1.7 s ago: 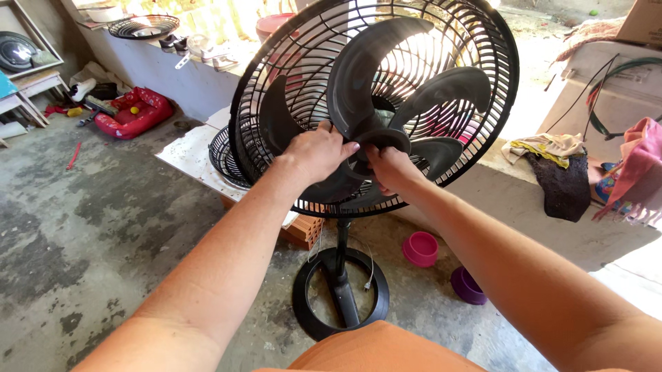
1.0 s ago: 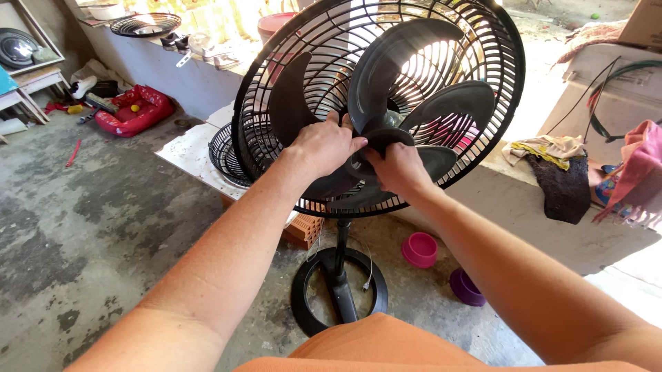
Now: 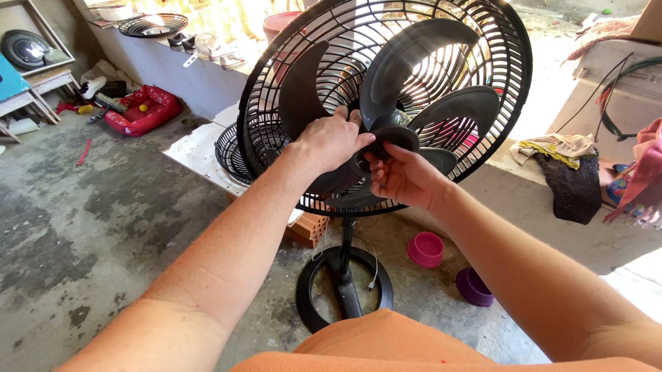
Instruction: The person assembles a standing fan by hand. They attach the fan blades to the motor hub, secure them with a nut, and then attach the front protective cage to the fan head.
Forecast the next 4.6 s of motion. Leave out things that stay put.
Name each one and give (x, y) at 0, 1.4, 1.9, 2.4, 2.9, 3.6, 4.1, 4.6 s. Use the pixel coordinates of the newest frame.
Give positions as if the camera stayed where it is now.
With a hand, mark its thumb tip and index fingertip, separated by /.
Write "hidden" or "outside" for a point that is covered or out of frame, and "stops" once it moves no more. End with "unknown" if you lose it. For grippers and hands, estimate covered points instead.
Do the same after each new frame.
black standing fan: (360, 196) (361, 196) (351, 196) (394, 203) (408, 200) (522, 172) (542, 168) (531, 172)
dark grey fan blade rotor: (386, 134) (388, 136) (386, 149) (383, 151) (379, 150) (453, 107) (435, 128) (440, 121)
left hand: (373, 136)/(351, 118) (371, 138)/(350, 119) (382, 141)/(375, 115) (377, 131)/(366, 128) (368, 122)/(361, 118) (548, 51)/(526, 18) (513, 52)/(497, 34) (511, 42)/(498, 26)
right hand: (387, 143)/(371, 157) (384, 143)/(375, 165) (388, 189)/(386, 194) (414, 186)/(402, 188) (468, 188)/(458, 198) (579, 10)/(500, 14) (593, 84)/(524, 34) (573, 69)/(519, 33)

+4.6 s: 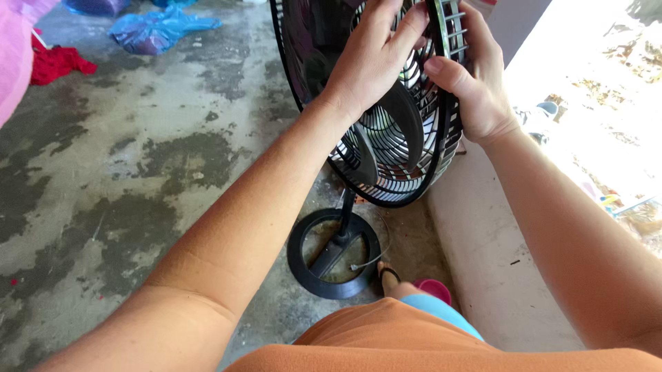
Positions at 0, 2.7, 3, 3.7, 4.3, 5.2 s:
black standing fan: (367, 165) (346, 64) (334, 51) (320, 53) (317, 47) (317, 48)
dark grey fan blade rotor: (362, 77) (266, 17) stops
right hand: (437, 68)/(442, 9) (348, 41)/outside (351, 45)/outside (335, 56)/outside (329, 48)/outside (335, 17)/outside

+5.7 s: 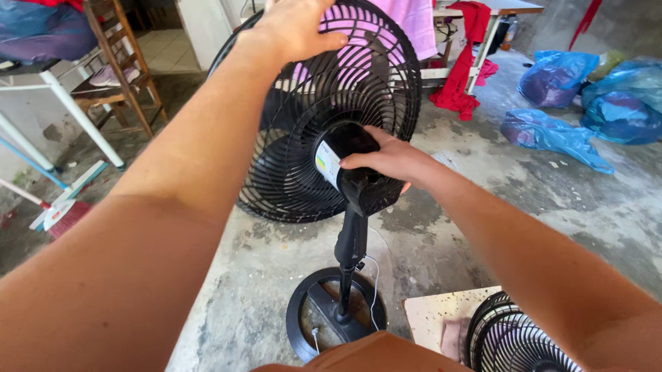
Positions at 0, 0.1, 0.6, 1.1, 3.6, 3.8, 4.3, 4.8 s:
black standing fan: (350, 186) (352, 184) (348, 182) (349, 184) (349, 194) (350, 198) (351, 203) (351, 203)
left hand: (342, 43)/(336, 1) (316, 46)/(304, 1) (252, 125)/(191, 91) (257, 138)/(190, 110) unknown
right hand: (343, 164)/(358, 132) (347, 163)/(365, 129) (347, 202)/(363, 131) (352, 191)/(358, 133) (367, 174)/(366, 134) (390, 184)/(367, 154) (386, 188)/(378, 165) (381, 189)/(368, 158)

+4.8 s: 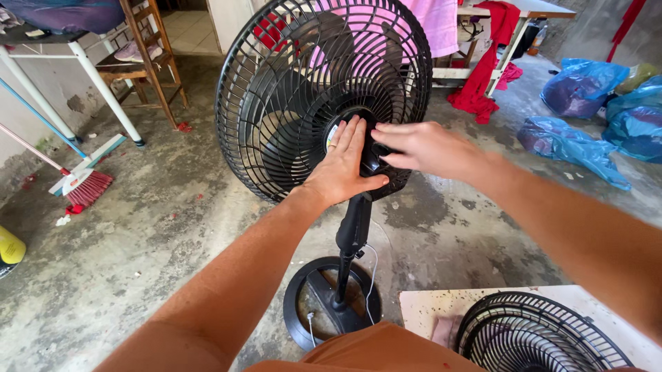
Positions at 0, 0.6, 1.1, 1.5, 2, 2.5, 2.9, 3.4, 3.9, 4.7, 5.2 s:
black standing fan: (357, 174) (356, 174) (354, 175) (356, 173) (357, 167) (352, 163) (351, 165) (351, 158) (360, 168) (365, 163) (371, 162)
left hand: (386, 184)/(361, 120) (373, 189)/(370, 118) (372, 184)/(375, 118) (354, 113)/(370, 77) (312, 79)/(336, 19) (308, 49)/outside (302, 48)/outside (280, 72)/(229, 24) (281, 83)/(226, 40) (304, 47)/outside (331, 43)/outside
right hand: (385, 160)/(376, 130) (406, 157)/(399, 156) (400, 149)/(396, 150) (401, 149)/(400, 152) (400, 149)/(404, 157) (380, 135)/(383, 135) (377, 138)/(403, 127) (359, 164)/(371, 112) (357, 171)/(368, 109) (359, 171)/(366, 111) (367, 167)/(368, 110)

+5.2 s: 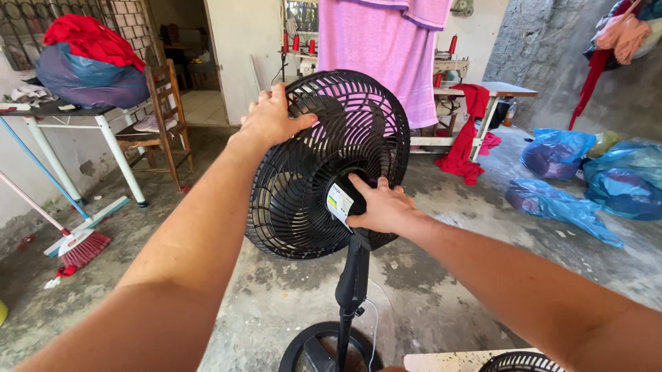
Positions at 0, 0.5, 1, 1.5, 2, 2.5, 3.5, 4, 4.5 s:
black standing fan: (354, 222) (351, 218) (347, 219) (345, 225) (346, 216) (342, 222) (325, 224) (327, 236) (306, 235)
left hand: (314, 122)/(278, 84) (265, 152)/(226, 127) (267, 165)/(239, 150) (325, 99)/(300, 56) (356, 94)/(329, 56) (322, 98)/(302, 57) (248, 123)/(244, 116) (237, 100)/(255, 110) (270, 107)/(289, 122)
right hand: (349, 227)/(349, 175) (344, 225)/(346, 171) (344, 222)/(348, 170) (337, 218)/(358, 171) (341, 217)/(359, 169) (340, 218)/(354, 169) (332, 232)/(351, 176) (330, 216)/(353, 182) (336, 226)/(364, 192)

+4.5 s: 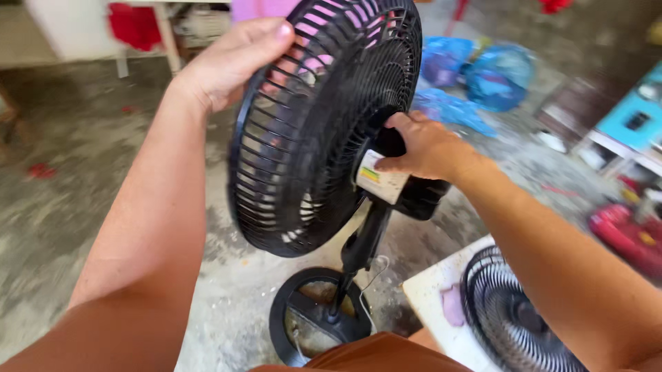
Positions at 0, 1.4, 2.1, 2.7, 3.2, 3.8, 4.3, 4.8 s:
black standing fan: (362, 191) (332, 205) (340, 192) (343, 144) (361, 136) (379, 135) (384, 135) (390, 137)
dark grey fan blade rotor: (316, 129) (356, 136) (384, 151) (377, 130) (403, 138) (413, 171) (407, 176) (403, 161)
left hand: (286, 24)/(302, 46) (384, 89)/(404, 72) (426, 101)/(441, 95) (435, 82)/(445, 80) (463, 50)/(503, 63) (454, 44)/(504, 63) (436, 58)/(488, 72) (402, 93)/(457, 103)
right hand: (381, 171)/(391, 124) (336, 132)/(401, 129) (364, 94)/(375, 40) (391, 115)/(410, 90) (395, 129)/(421, 99) (417, 145)/(433, 141) (420, 145)/(426, 147) (403, 130)/(410, 147)

